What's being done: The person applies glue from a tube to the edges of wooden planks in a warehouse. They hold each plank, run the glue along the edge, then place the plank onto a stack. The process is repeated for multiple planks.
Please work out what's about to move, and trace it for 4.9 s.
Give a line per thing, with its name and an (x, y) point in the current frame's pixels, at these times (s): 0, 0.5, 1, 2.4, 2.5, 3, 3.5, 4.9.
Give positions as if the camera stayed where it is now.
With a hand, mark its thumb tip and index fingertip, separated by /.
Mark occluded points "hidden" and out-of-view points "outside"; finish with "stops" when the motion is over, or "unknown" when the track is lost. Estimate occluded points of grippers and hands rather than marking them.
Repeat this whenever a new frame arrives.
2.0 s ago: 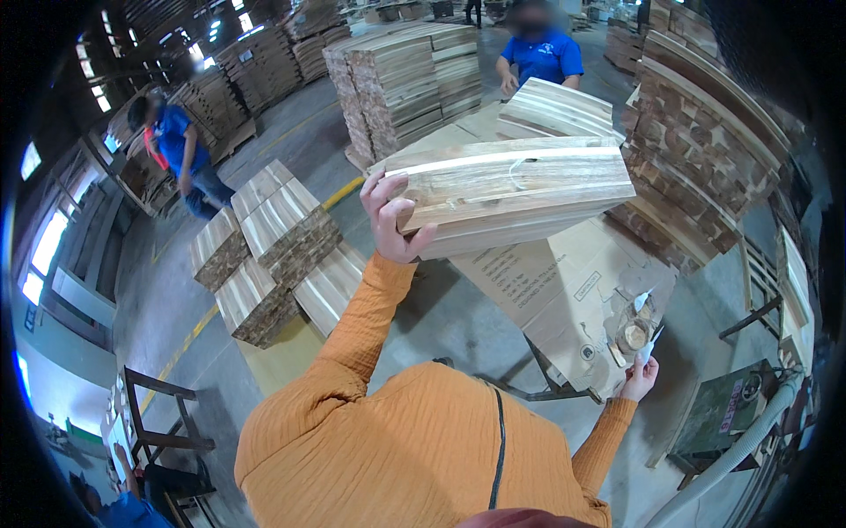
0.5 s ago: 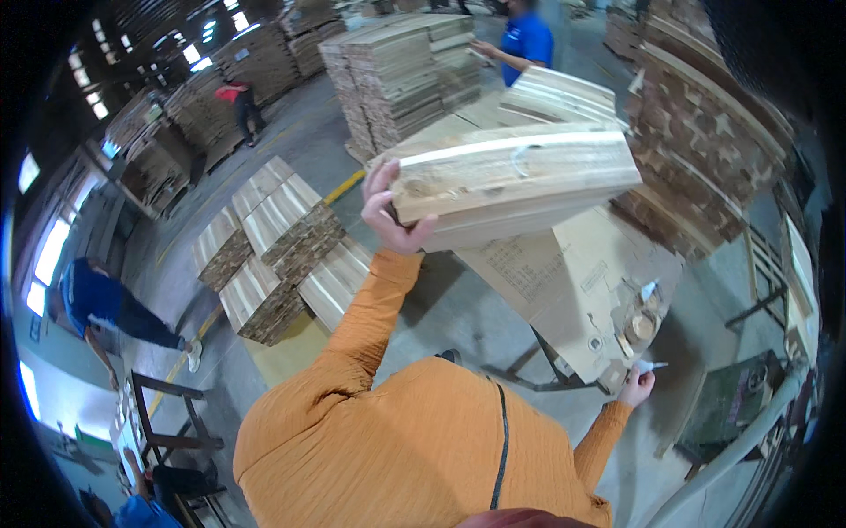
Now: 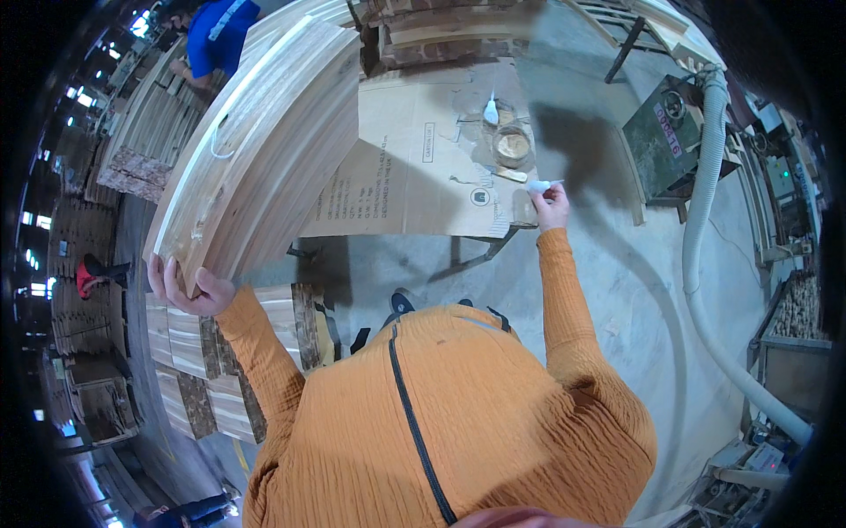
bundle of wooden planks: (264, 158) (257, 156) (230, 174) (213, 191) stops
small white glue bottle: (539, 187) (524, 195) (517, 178) hidden hidden hidden hidden hidden
left hand: (193, 272)/(170, 259) (192, 269)/(165, 255) (189, 252)/(165, 251) (196, 245)/(168, 248) stops
right hand: (529, 189)/(537, 185) (526, 197)/(529, 190) (519, 149)/(522, 139) (229, 118)/(229, 114) (227, 122)/(222, 122) (249, 128)/(223, 129) (255, 130)/(230, 130) (250, 115)/(228, 109)

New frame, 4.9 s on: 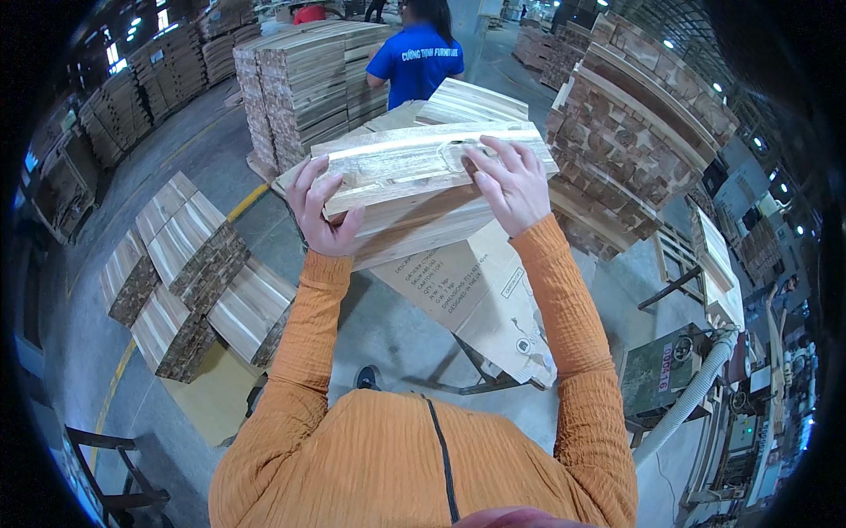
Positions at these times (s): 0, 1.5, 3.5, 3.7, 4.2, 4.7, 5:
small white glue bottle: hidden (578, 225) (511, 160) stops
left hand: (365, 203)/(339, 177) (354, 190)/(333, 166) (366, 209)/(342, 184) stops
right hand: (483, 174)/(472, 153) (575, 233)/(574, 227) (522, 143)/(519, 150) stops

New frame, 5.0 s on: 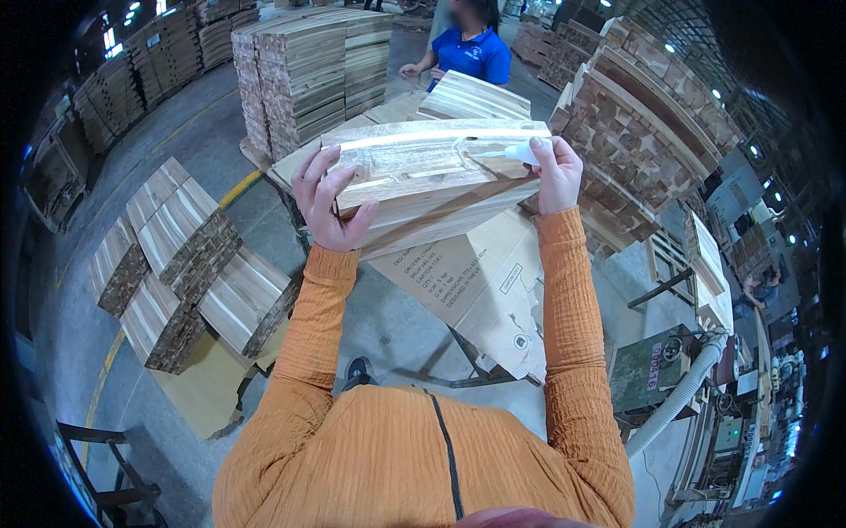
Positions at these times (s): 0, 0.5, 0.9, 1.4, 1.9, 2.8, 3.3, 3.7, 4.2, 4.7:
bundle of wooden planks: (436, 183) (436, 183) (437, 183) (438, 181) (431, 170) (427, 174) (430, 168) (431, 167) (442, 167) (429, 160)
small white glue bottle: (524, 153) (521, 153) (521, 154) (545, 146) (585, 270) (546, 345) (542, 352) stops
right hand: (535, 138)/(531, 144) (533, 138)/(530, 147) (532, 137)/(529, 145) (556, 135)/(549, 137) (584, 276)/(584, 272) (534, 347)/(540, 349) (533, 357)/(541, 357) (575, 336)/(577, 331) (563, 298)/(570, 294) (562, 301)/(570, 300)

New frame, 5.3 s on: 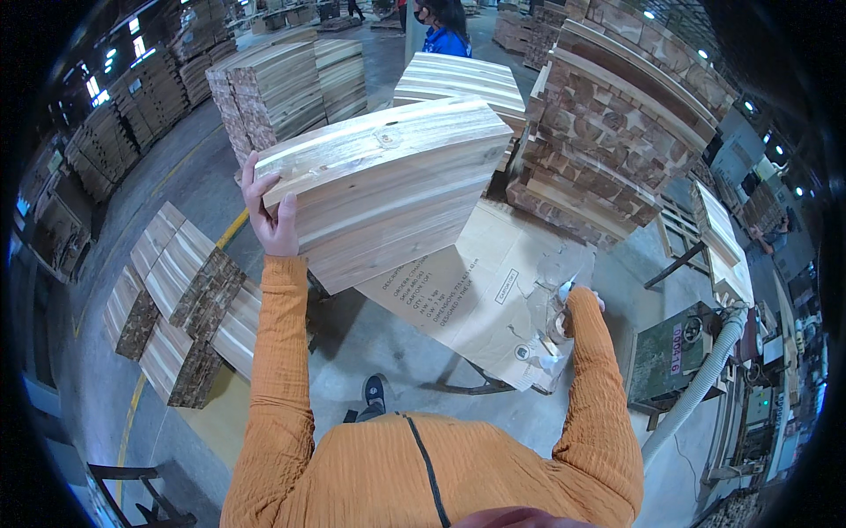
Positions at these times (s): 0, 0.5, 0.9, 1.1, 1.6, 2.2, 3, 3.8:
bundle of wooden planks: (383, 187) (395, 193) (397, 191) (399, 193) (394, 202) (391, 199) stops

